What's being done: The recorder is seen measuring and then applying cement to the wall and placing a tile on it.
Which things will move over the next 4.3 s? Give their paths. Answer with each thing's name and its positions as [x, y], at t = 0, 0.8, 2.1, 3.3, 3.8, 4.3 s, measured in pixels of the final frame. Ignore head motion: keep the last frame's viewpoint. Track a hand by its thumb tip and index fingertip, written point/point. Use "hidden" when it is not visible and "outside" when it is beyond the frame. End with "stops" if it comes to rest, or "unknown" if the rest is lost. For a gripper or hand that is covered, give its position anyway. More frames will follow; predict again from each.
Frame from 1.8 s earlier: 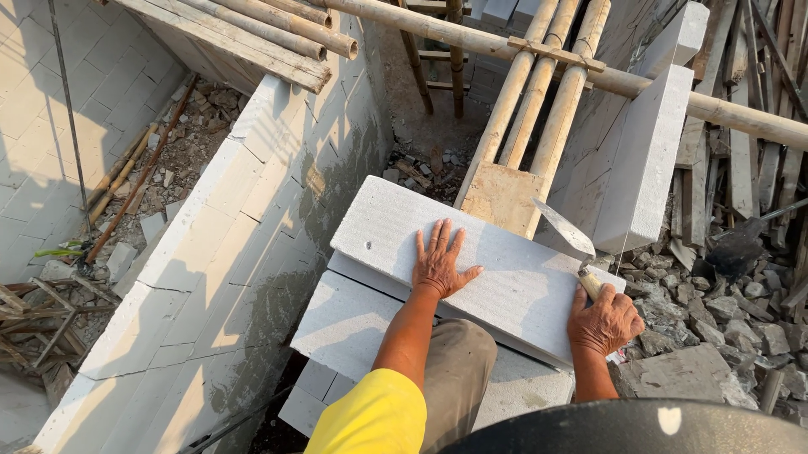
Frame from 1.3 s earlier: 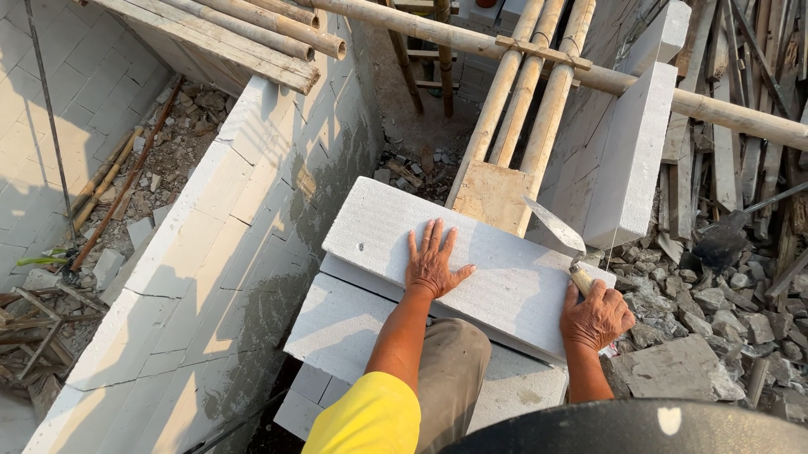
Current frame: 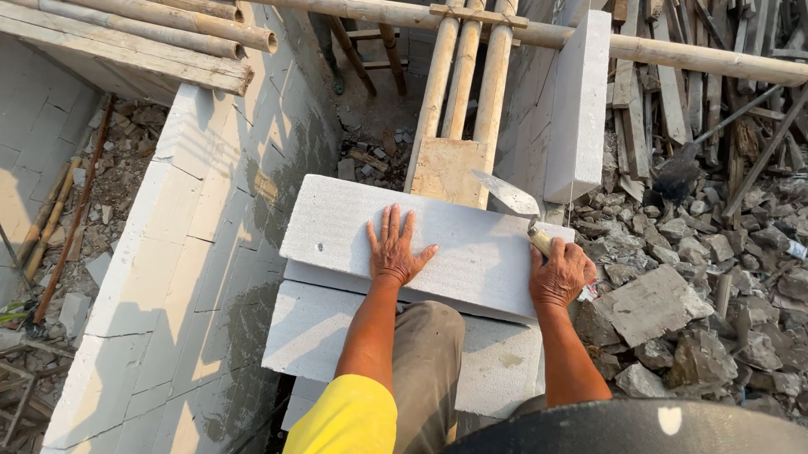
steel trowel with wooden handle: [525, 209] [514, 228] [545, 216] [502, 211] stops

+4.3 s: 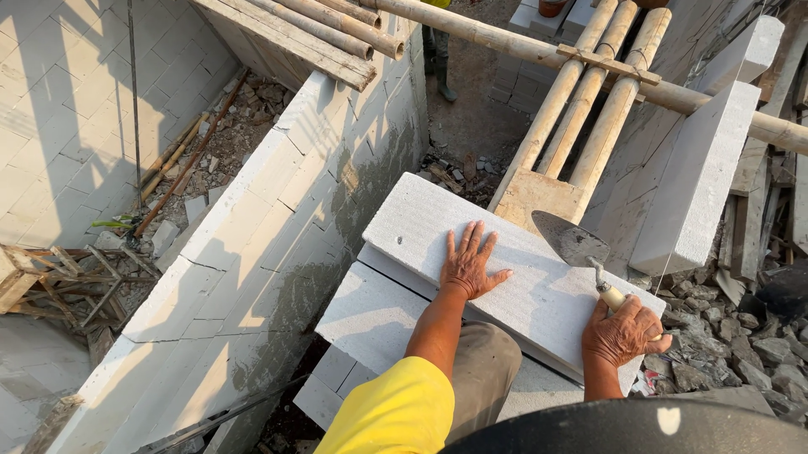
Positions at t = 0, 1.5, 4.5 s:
steel trowel with wooden handle: [590, 259] [594, 262] [580, 376]
left hand: [511, 273]/[494, 231] [516, 278]/[498, 237] [496, 292]/[474, 250]
right hand: [603, 298]/[625, 304] [611, 307]/[635, 300] [594, 358]/[590, 359]

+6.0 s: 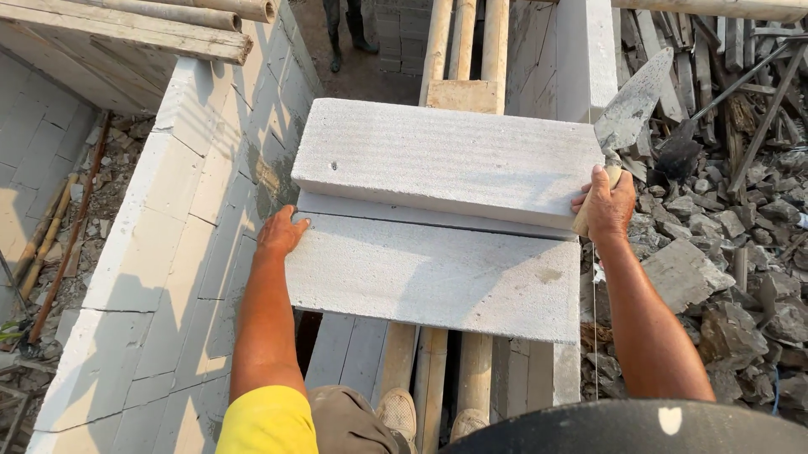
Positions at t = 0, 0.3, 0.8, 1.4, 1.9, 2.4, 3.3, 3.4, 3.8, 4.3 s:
left hand: [308, 222]/[291, 209] [308, 221]/[294, 209] [306, 221]/[294, 209] [305, 220]/[291, 209] [305, 220]/[291, 208] [305, 221]/[288, 214] [302, 221]/[290, 219] [302, 221]/[289, 219] [286, 216]/[275, 215] [277, 238]/[244, 223]

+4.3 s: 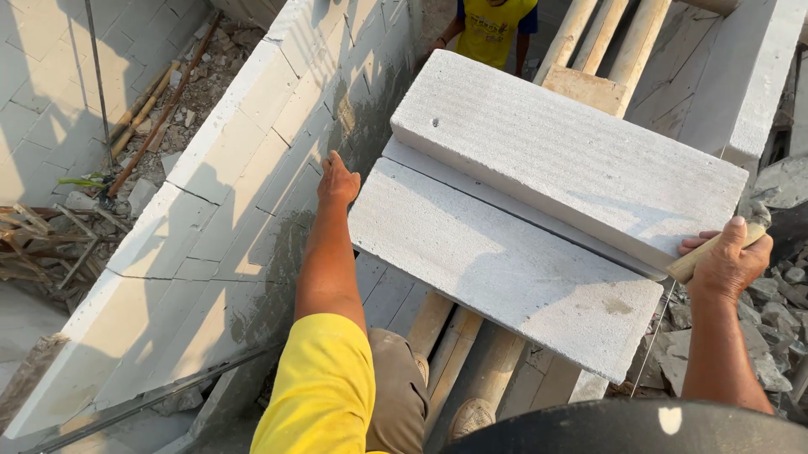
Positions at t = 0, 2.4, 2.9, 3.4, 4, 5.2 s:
steel trowel with wooden handle: [765, 202] hidden hidden [786, 339] [667, 288] [682, 324]
orange mortar bucket with wire handle: hidden [304, 256] [324, 278] [432, 239] [543, 245] [574, 268]
left hand: [356, 178]/[330, 154] [287, 248]/[298, 270] [193, 292]/[239, 298] [369, 215]/[420, 225] [571, 225]/[563, 246] [562, 177]/[539, 210]

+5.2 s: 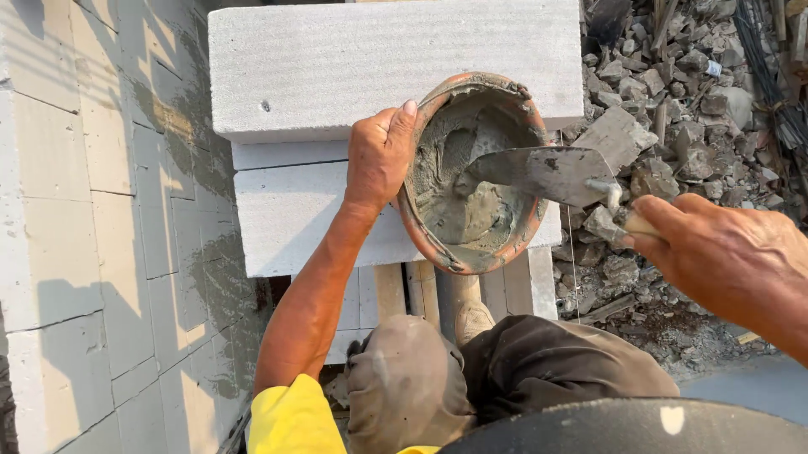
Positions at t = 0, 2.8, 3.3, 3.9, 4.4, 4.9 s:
steel trowel with wooden handle: [578, 180] [550, 79] [556, 72] [554, 142] [554, 139] [625, 141]
orange mortar bucket with wire handle: [472, 174] hidden hidden [290, 233] [356, 200] [476, 166]
right hand: [631, 239]/[643, 219] [554, 91]/[548, 91] [566, 82]/[555, 84] [569, 163]/[559, 167] [553, 179]/[560, 160] [659, 215]/[656, 186]

